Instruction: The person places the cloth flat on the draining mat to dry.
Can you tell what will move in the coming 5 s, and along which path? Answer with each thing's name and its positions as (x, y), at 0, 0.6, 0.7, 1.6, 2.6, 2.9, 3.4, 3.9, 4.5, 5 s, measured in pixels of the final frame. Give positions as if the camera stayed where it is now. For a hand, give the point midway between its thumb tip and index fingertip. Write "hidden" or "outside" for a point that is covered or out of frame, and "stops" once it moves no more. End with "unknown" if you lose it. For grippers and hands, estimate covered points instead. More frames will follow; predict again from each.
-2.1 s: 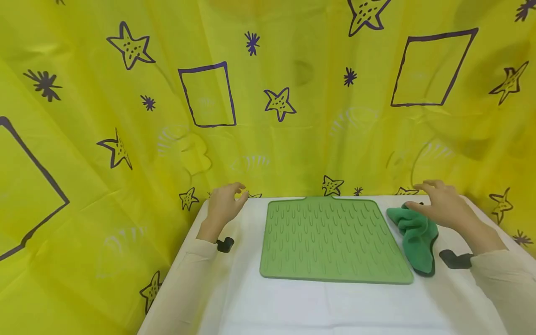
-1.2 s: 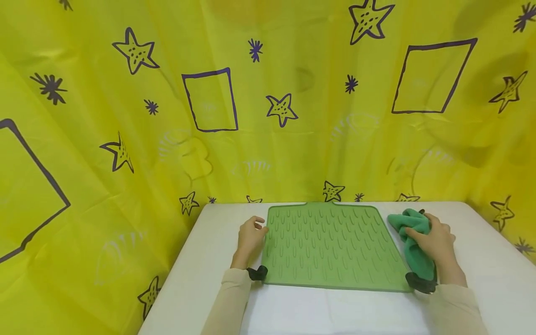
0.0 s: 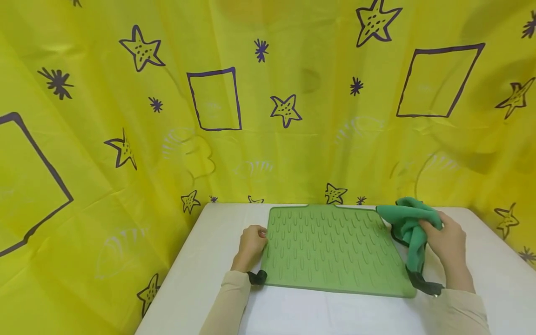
green cloth with black trim: (410, 225) (402, 214) (399, 212) (362, 216) (335, 223) (332, 226) (328, 237) (326, 240) stops
left hand: (269, 237) (270, 237) (270, 237) (270, 237) (270, 236) (270, 236) (270, 236) (269, 236) (293, 238) (306, 244)
right hand: (430, 216) (420, 204) (417, 202) (378, 204) (348, 211) (345, 214) (339, 223) (335, 229) (349, 238) (351, 252)

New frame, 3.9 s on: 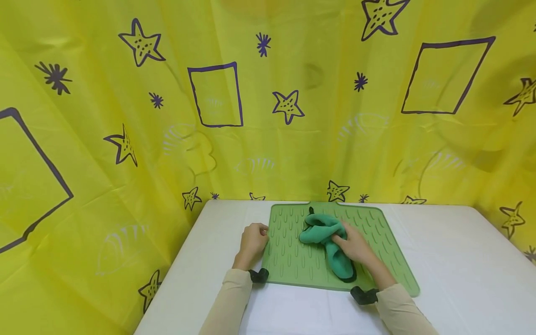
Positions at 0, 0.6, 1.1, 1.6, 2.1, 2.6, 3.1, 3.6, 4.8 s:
green cloth with black trim: (328, 238) (331, 239) (331, 240) (335, 238) (337, 234) (336, 229) (334, 232) (333, 234) (332, 241)
left hand: (271, 234) (295, 235) (308, 242) (311, 238) (295, 221) (286, 215) (285, 214) (298, 238) (291, 237)
right hand: (337, 227) (351, 236) (353, 250) (357, 247) (372, 228) (386, 221) (385, 222) (380, 236) (383, 238)

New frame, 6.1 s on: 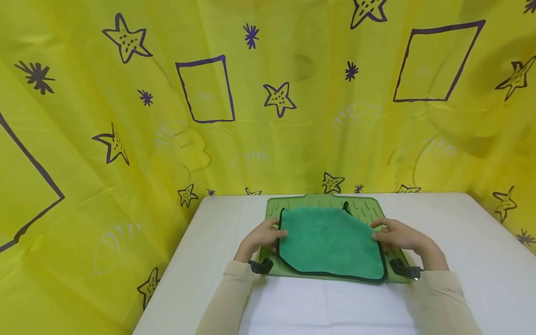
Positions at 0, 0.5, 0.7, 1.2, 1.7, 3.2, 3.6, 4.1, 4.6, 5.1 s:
left hand: (288, 226) (287, 214) (287, 215) (286, 213) (286, 225) (295, 216) (291, 212) unknown
right hand: (375, 233) (373, 220) (369, 220) (374, 211) (372, 225) (361, 215) (365, 208) (362, 216) (361, 215) (359, 206)

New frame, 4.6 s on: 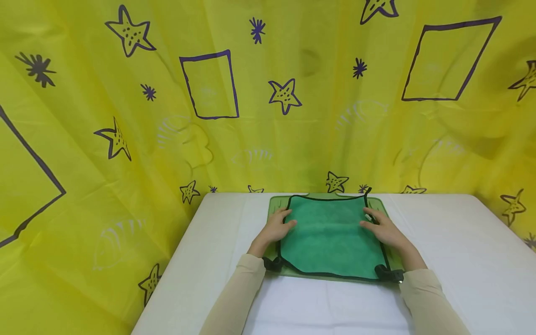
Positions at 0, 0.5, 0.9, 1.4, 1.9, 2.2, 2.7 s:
left hand: (297, 215) (300, 206) (298, 203) (296, 215) (293, 223) (294, 229) unknown
right hand: (365, 215) (364, 206) (364, 202) (368, 215) (372, 226) (373, 230) unknown

